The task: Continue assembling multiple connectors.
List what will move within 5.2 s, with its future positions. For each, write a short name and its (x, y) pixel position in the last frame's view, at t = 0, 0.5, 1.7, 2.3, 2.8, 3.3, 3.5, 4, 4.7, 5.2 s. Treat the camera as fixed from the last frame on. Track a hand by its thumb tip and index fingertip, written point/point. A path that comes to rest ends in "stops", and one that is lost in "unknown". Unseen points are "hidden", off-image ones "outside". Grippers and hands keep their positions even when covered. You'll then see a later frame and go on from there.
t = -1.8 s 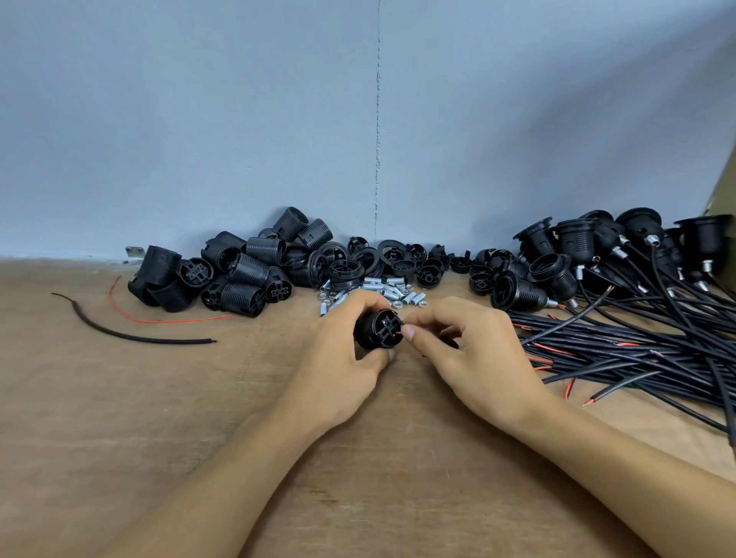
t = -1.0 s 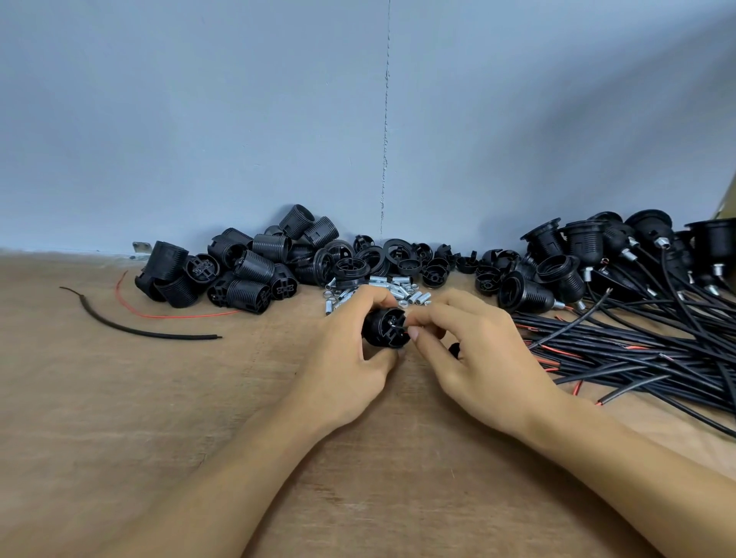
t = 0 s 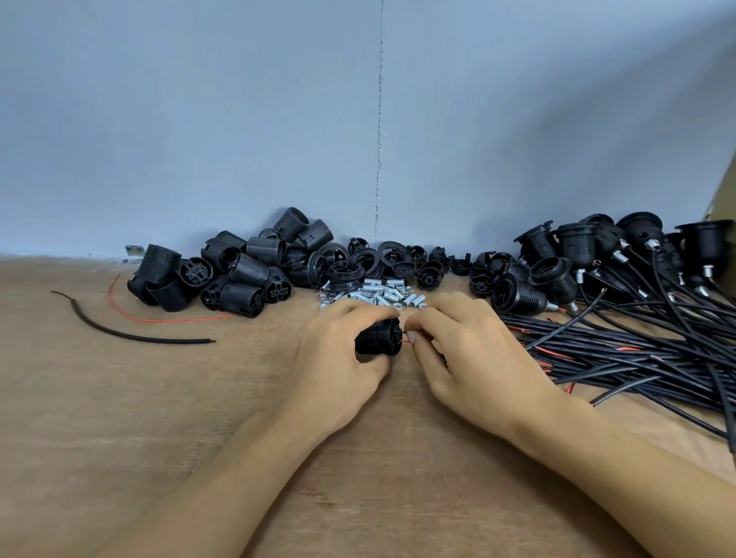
left hand: (381, 350)/(397, 310) (384, 352)/(402, 310) (399, 366)/(411, 324) (408, 366)/(394, 326) (415, 371)/(396, 335) (415, 369)/(396, 337) (413, 367)/(394, 336) (416, 372)/(398, 336) (412, 369)/(396, 334) (410, 368)/(396, 336)
right hand: (415, 336)/(414, 335) (419, 338)/(418, 339) (412, 342)/(415, 347) (412, 331)/(412, 346) (413, 330)/(419, 347) (412, 330)/(418, 348) (415, 327)/(419, 344) (412, 331)/(426, 355) stops

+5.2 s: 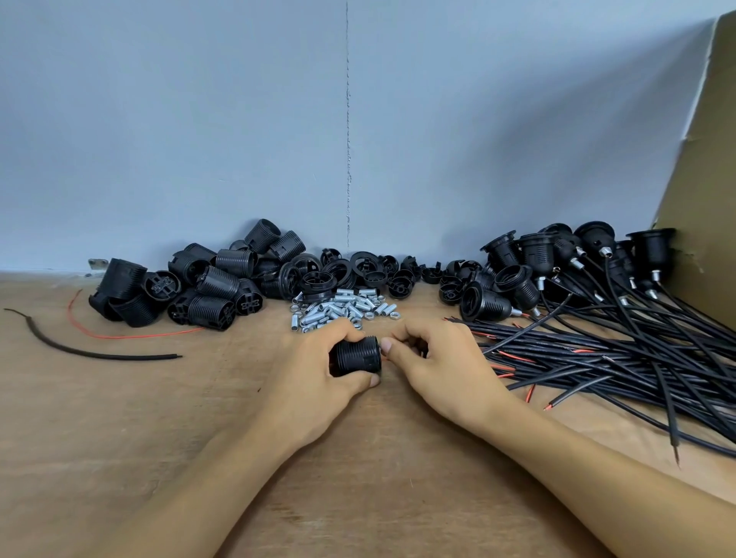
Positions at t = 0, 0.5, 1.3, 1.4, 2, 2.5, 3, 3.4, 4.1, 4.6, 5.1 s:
black threaded lamp socket body: (355, 357) (358, 357) (333, 329) (333, 330) (362, 344) (352, 342) (345, 341) (348, 342) (351, 351) (352, 347) (345, 344)
black socket cap with cable: hidden hidden (420, 334) (421, 338) (401, 347) (389, 344) (379, 338) (381, 340) (377, 345) (373, 341) (369, 344)
left hand: (380, 377)/(365, 346) (383, 380)/(369, 349) (356, 338)/(345, 313) (357, 341)/(345, 312) (384, 359)/(387, 324) (404, 355)/(373, 320) (392, 353)/(369, 326) (392, 355)/(371, 327) (395, 351)/(363, 347) (390, 345)/(366, 338) (407, 351)/(371, 323)
right hand: (382, 340)/(392, 362) (384, 340)/(397, 362) (397, 357)/(397, 307) (400, 364)/(400, 310) (384, 366)/(389, 315) (386, 370)/(374, 338) (382, 358)/(369, 324) (385, 359)/(370, 324) (384, 365)/(374, 340) (381, 361)/(370, 331) (387, 369)/(367, 329)

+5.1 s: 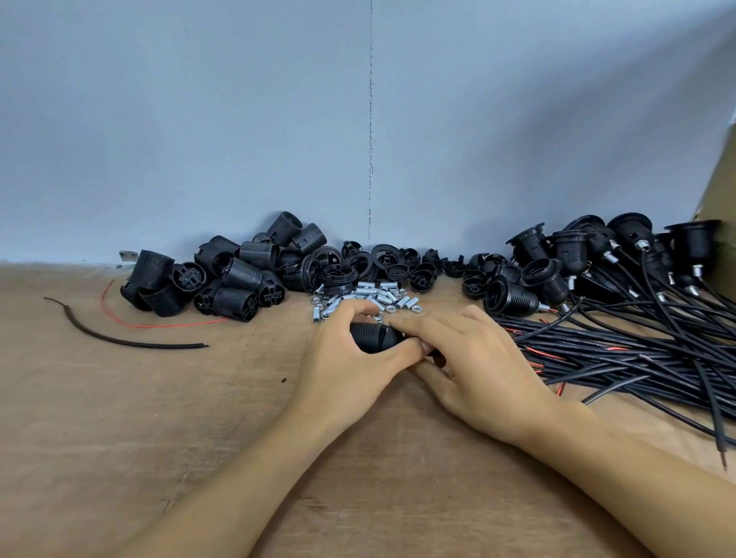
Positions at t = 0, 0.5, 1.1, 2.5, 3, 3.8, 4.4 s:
black threaded lamp socket body: (368, 337) (374, 341) (376, 336) (388, 338) (399, 339) stops
black socket cap with cable: (392, 337) (391, 345) (397, 340) (413, 336) (421, 336) (424, 336) (427, 337)
black plastic shade ring: hidden hidden hidden hidden hidden (338, 247) (365, 320)
left hand: (432, 345)/(394, 316) (409, 341)/(396, 338) (418, 339)/(397, 319) (422, 347)/(405, 318) (407, 344)/(407, 320) (383, 311)/(372, 293) (361, 318)/(381, 317)
right hand: (410, 363)/(390, 322) (403, 374)/(383, 325) (403, 370)/(387, 327) (416, 355)/(397, 314) (427, 305)/(404, 287) (342, 260)/(341, 258) (412, 355)/(399, 312)

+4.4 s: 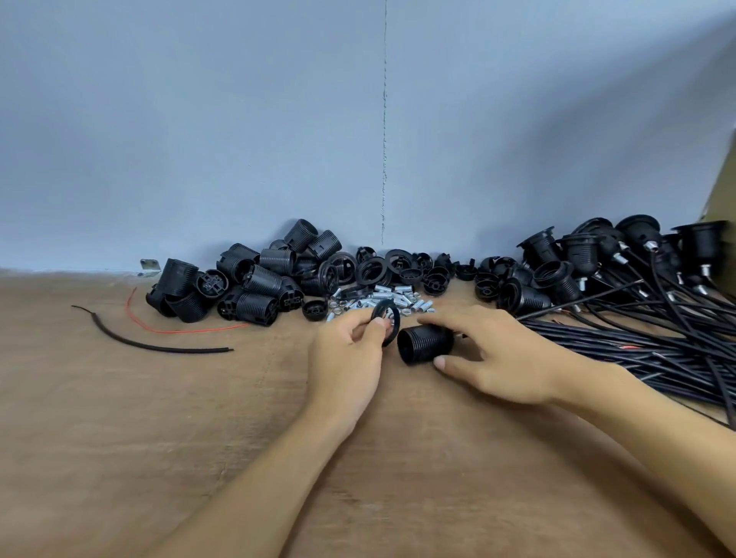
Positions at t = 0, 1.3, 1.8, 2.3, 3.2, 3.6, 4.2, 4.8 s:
black threaded lamp socket body: (423, 344) (422, 325) (429, 326) (425, 328) (425, 327) (420, 331) (411, 330) (417, 300)
black socket cap with cable: (446, 338) (448, 329) (453, 335) (453, 331) (454, 330) (449, 331) (439, 330) (445, 301)
black plastic shade ring: (385, 323) (400, 319) (409, 316) (403, 327) (406, 326) (400, 331) (390, 330) (400, 300)
left hand: (382, 321)/(401, 320) (396, 321)/(402, 331) (402, 328)/(413, 304) (397, 357)/(410, 303) (383, 289)/(404, 282) (379, 287)/(406, 286) (362, 283)/(392, 282) (371, 288)/(385, 261)
right hand: (432, 356)/(418, 315) (436, 334)/(429, 306) (430, 346)/(434, 314) (435, 349)/(433, 314) (436, 340)/(435, 311) (429, 346)/(426, 312) (424, 351)/(417, 307) (443, 313)/(437, 286)

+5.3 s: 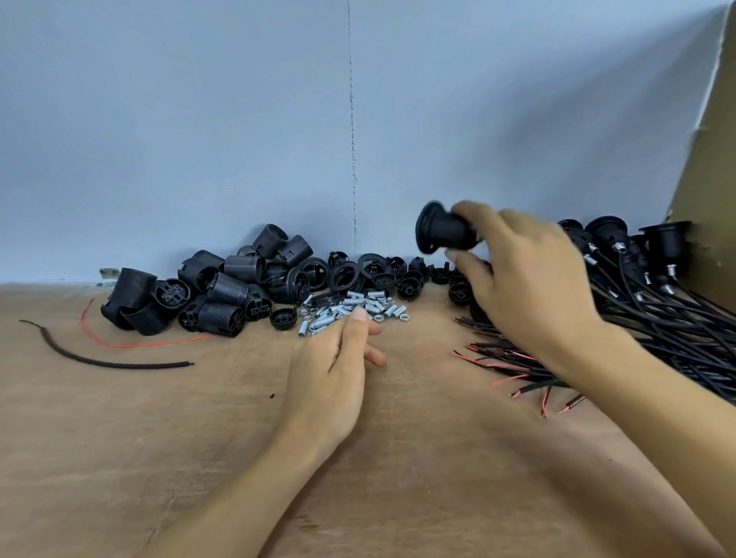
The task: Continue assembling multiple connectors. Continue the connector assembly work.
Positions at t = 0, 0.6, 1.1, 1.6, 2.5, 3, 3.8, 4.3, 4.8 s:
black threaded lamp socket body: (444, 229) (487, 263) stops
black socket cap with cable: (469, 234) (504, 268) stops
black plastic shade ring: (429, 228) (475, 260) stops
bunch of black socket bodies: (204, 290) (204, 290) (204, 290) (204, 290) (192, 275) (196, 291) (253, 286) (262, 285) (263, 285)
left hand: (355, 309)/(387, 342) (358, 307)/(389, 340) (381, 338)/(396, 359) (380, 347)/(393, 345) (174, 250)/(140, 236) (169, 248)/(172, 284) (239, 248)/(235, 283) (257, 264)/(247, 276) (268, 276)/(256, 297)
right hand: (457, 247)/(466, 207) (494, 272)/(516, 256) (437, 309)/(437, 281) (393, 349)/(383, 335) (189, 316)/(194, 262) (186, 322)/(192, 274) (259, 317)/(258, 279) (274, 312)/(265, 267) (272, 316)/(267, 258)

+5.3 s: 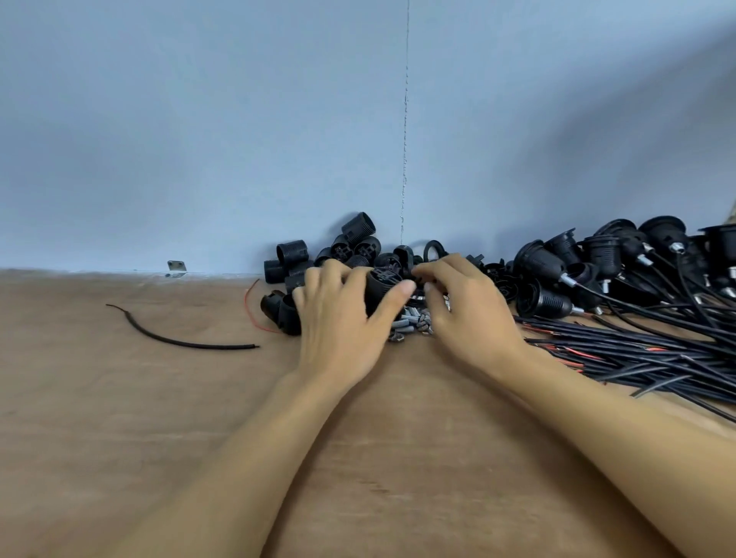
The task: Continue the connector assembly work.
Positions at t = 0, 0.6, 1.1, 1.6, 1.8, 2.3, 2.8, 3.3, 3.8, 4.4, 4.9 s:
black threaded lamp socket body: hidden (371, 330) (372, 332) (386, 335) (395, 340) (366, 329) (399, 336) (383, 330) (389, 327) (360, 315) (360, 315)
small silver nut: hidden hidden hidden (439, 324) (439, 321) (434, 325) (413, 327) (397, 316) (404, 315) (430, 334) (432, 332)
silver threaded tube: hidden hidden hidden hidden hidden hidden hidden (411, 330) (428, 318) (450, 302) (441, 327)
left hand: (408, 284)/(378, 294) (390, 325)/(379, 319) (384, 323)/(365, 331) (393, 333)/(393, 314) (408, 334)/(401, 320) (382, 322)/(376, 317) (414, 336)/(415, 318) (394, 323)/(400, 311) (404, 323)/(399, 309) (429, 340)/(434, 328) (435, 339)/(435, 324)
right hand: (433, 286)/(417, 272) (441, 332)/(433, 314) (429, 336)/(413, 314) (446, 323)/(436, 318) (448, 322)/(439, 313) (440, 327)/(435, 320) (419, 328)/(420, 314) (417, 330)/(405, 315) (409, 332)/(400, 325) (462, 301)/(456, 320) (448, 314)/(455, 341)

